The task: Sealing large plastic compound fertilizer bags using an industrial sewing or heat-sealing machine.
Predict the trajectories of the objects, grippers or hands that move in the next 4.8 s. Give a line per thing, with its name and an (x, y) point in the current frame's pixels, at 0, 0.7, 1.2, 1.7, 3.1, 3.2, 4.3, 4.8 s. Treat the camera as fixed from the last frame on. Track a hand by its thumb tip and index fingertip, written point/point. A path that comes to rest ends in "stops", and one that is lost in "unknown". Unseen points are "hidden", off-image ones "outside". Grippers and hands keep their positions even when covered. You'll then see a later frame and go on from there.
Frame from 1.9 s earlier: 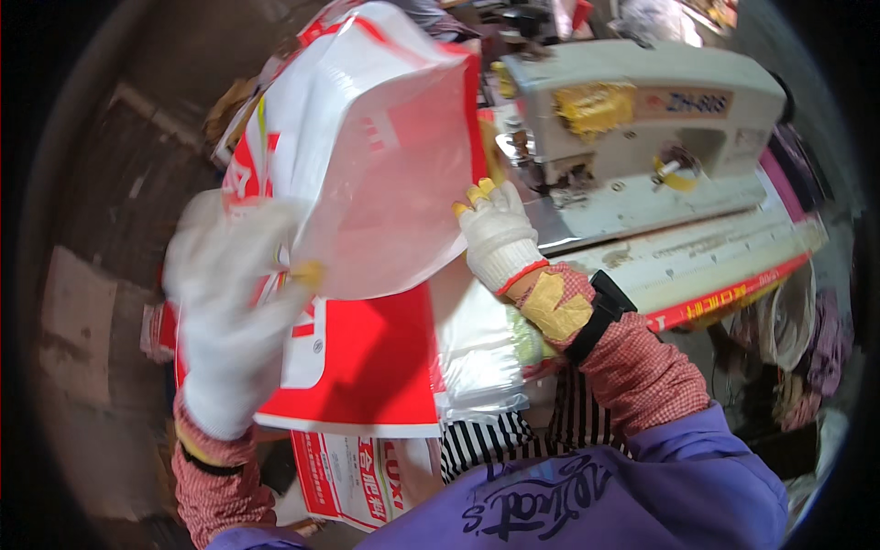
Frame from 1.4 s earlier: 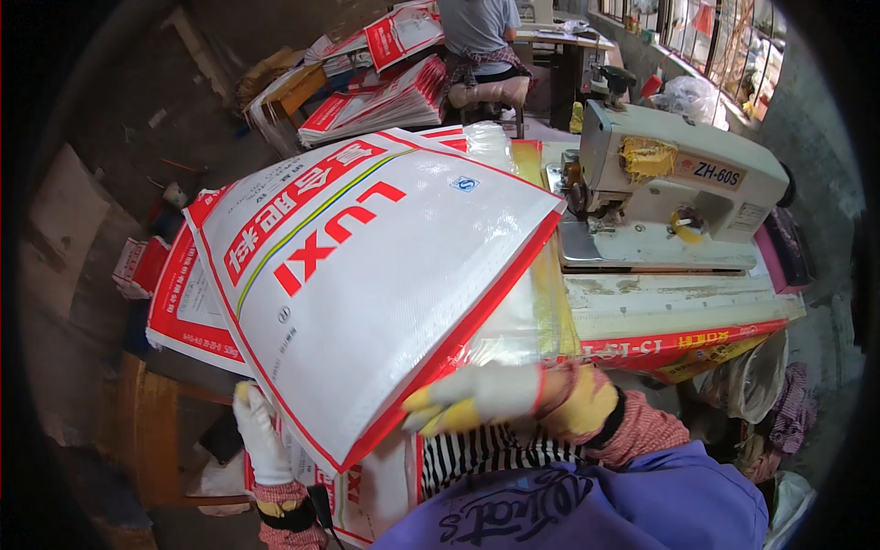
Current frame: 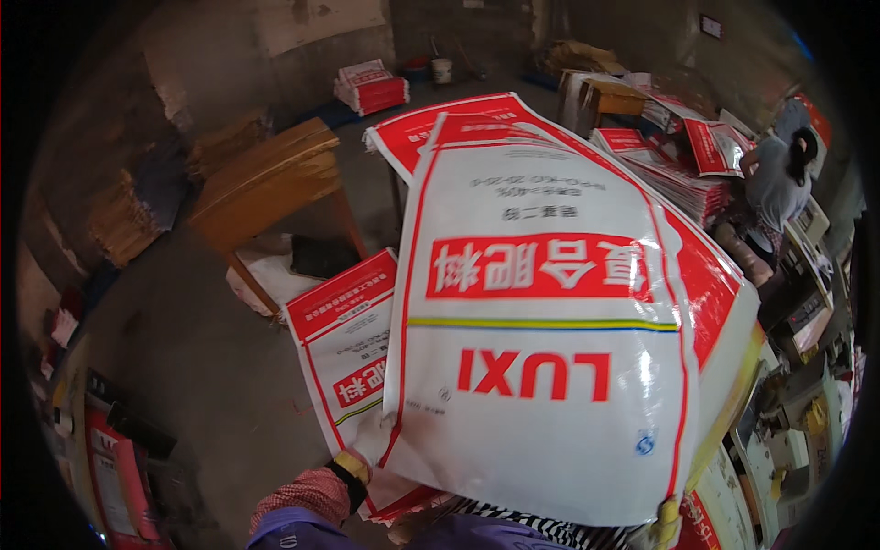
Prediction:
red and white LUXI fertilizer bag: (536, 309) (393, 383) (415, 383) (560, 492) stops
red and white LUXI fertilizer bag: (467, 117) (467, 117) (467, 117) (467, 117) (592, 241) (590, 241) (585, 256) (534, 285)
left hand: (392, 416)/(391, 415) (333, 496)/(330, 502) (344, 482)/(339, 484) (377, 445)/(368, 433) (701, 357)/(688, 358) (711, 348)/(701, 345) (726, 405)/(748, 396) (764, 334)/(767, 331)
right hand: (648, 496)/(669, 478) (532, 406)/(525, 406) (551, 408)/(548, 404) (563, 454)/(553, 442) (676, 413)/(674, 422) (688, 396)/(696, 395) (707, 359)/(710, 340) (696, 368)/(687, 342)

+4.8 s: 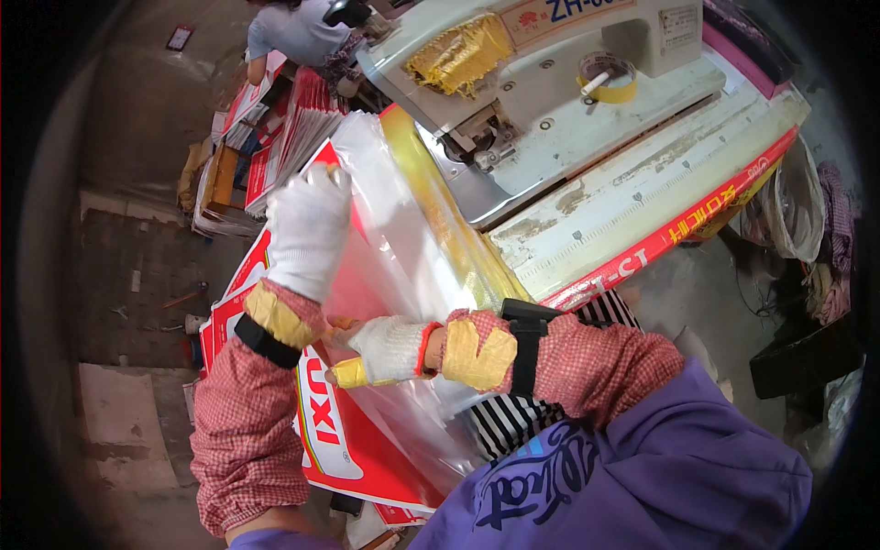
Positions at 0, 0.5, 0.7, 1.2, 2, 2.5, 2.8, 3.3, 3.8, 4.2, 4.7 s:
red and white LUXI fertilizer bag: (337, 385) (319, 306) (351, 286) (384, 295) (364, 307) (371, 296) (367, 302) (404, 351) (443, 337) (446, 343) (433, 295)
left hand: (334, 197)/(331, 193) (217, 61)/(208, 74) (216, 65)/(206, 76) (258, 76)/(250, 81) (182, 90)/(186, 64) (208, 79)/(207, 71) (183, 83)/(183, 71) (365, 126)/(362, 127) (424, 144)/(428, 126) (419, 172)/(420, 170) (368, 109)/(369, 107)
right hand: (335, 378)/(334, 339) (430, 480)/(407, 483) (498, 341)/(503, 341) (550, 296)/(553, 225) (480, 327)/(497, 299) (514, 314)/(506, 292) (501, 332)/(511, 316) (493, 373)/(470, 351) (612, 336)/(601, 317) (601, 351)/(597, 334) (540, 293)/(542, 288)

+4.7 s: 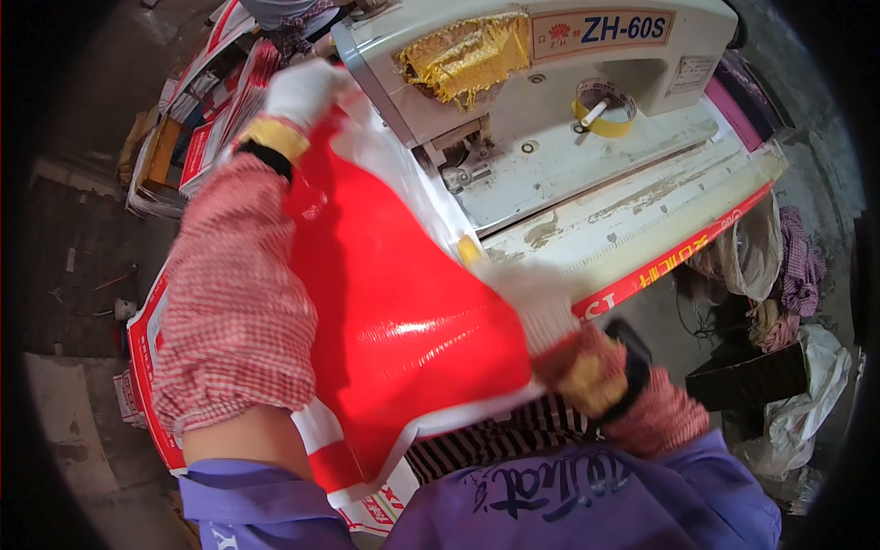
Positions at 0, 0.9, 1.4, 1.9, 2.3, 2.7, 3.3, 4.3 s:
red and white LUXI fertilizer bag: (378, 302) (386, 255) (319, 270) (316, 240) (305, 285) (355, 321) (310, 285) (358, 302)
left hand: (339, 87)/(340, 85) (465, 496)/(441, 454) (481, 403)/(418, 307) (409, 365)/(423, 295) (386, 516)/(318, 475) (491, 533)/(484, 531) (484, 444)/(489, 416) (509, 485)/(503, 481)
right hand: (507, 325)/(509, 318) (442, 220)/(447, 208) (437, 229)/(431, 216) (447, 229)/(444, 216) (441, 227)/(433, 215) (466, 283)/(460, 273) (452, 286)/(453, 282) (481, 260)/(468, 251)

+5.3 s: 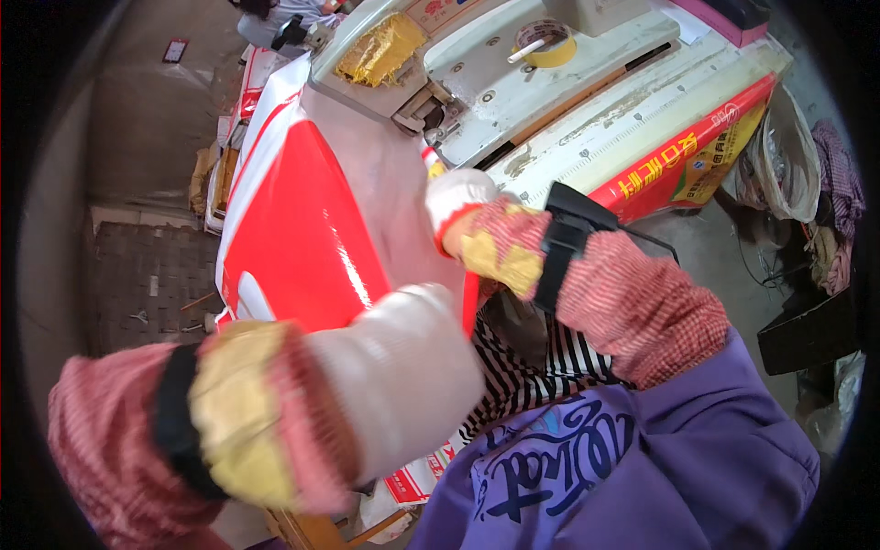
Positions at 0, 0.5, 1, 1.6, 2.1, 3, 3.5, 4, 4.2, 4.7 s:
red and white LUXI fertilizer bag: (323, 227) (327, 202) (324, 195) (322, 192) (330, 190) (320, 234) (316, 242) (321, 239) (318, 234) (314, 237)
left hand: (406, 393)/(401, 380) (268, 295)/(261, 273) (420, 321)/(410, 310) (400, 307)/(393, 296) (382, 246)/(376, 223) (383, 223)/(383, 221) (399, 232)/(399, 236) (426, 227)/(416, 207) (447, 220)/(443, 203) (433, 374)/(414, 338)
right hand: (444, 206)/(453, 198) (436, 215)/(437, 195) (441, 209)/(445, 196) (441, 196)/(450, 194) (471, 276)/(487, 233) (460, 209)/(467, 182) (452, 231)/(450, 217) (461, 194)/(466, 210) (444, 195)/(449, 216) (451, 232)/(456, 235)

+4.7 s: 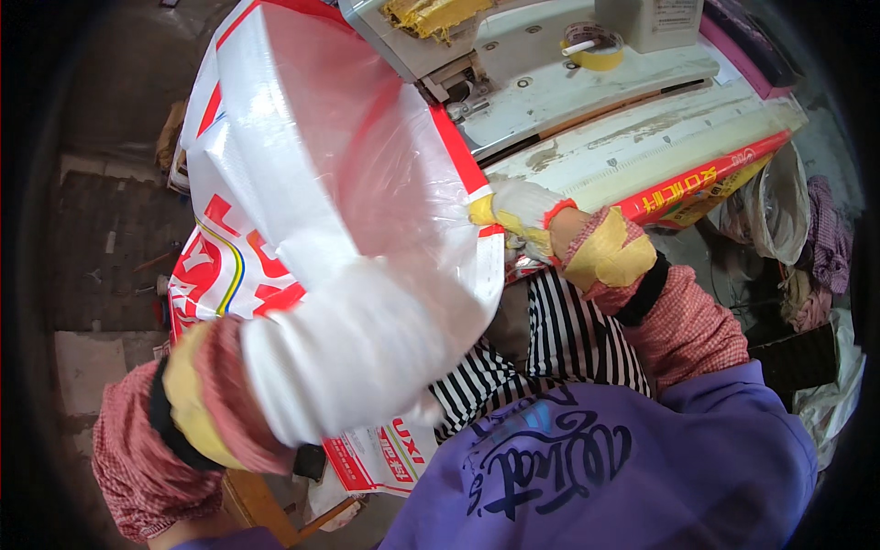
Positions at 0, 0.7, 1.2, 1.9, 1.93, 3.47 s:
red and white LUXI fertilizer bag: (316, 192) (254, 145) (238, 254) (221, 459) (217, 454) (298, 291)
left hand: (448, 371)/(428, 327) (389, 126)/(394, 121) (192, 451)/(166, 437) (225, 462)/(220, 420) (211, 458)/(206, 415) (308, 450)/(314, 432)
right hand: (466, 214)/(468, 218) (452, 205)/(452, 207) (357, 291)/(361, 280) (193, 420)/(125, 327) (186, 423)/(131, 327) (765, 45)/(752, 42)

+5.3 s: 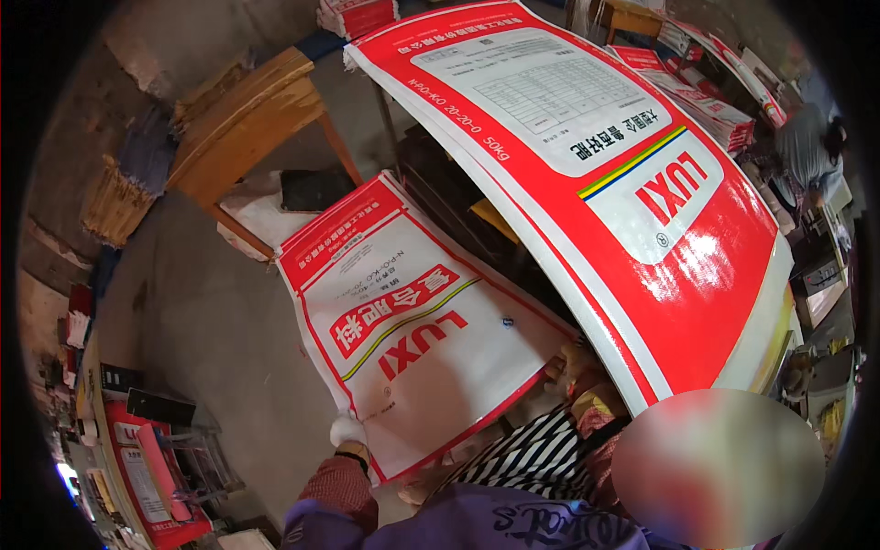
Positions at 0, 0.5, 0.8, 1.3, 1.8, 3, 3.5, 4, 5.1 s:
red and white LUXI fertilizer bag: (413, 330) (417, 319) (449, 290) stops
red and white LUXI fertilizer bag: (619, 179) (619, 179) (619, 179) (620, 164) (607, 158) (583, 168) (610, 169) (582, 197) (670, 239)
left hand: (352, 408)/(353, 416) (377, 388)/(357, 374) (644, 381)/(659, 353) (706, 385)/(708, 374) (742, 384)/(735, 368) (647, 430)/(651, 431) (646, 471)/(637, 459) (806, 306)/(825, 306) unknown
right hand: (563, 351)/(557, 350) (581, 415)/(575, 401) (604, 451)/(596, 436) (742, 424)/(730, 418) (756, 367)/(732, 374) (733, 327)/(737, 326) (745, 284)/(731, 273) (775, 274)/(781, 252) (676, 488)/(670, 491)

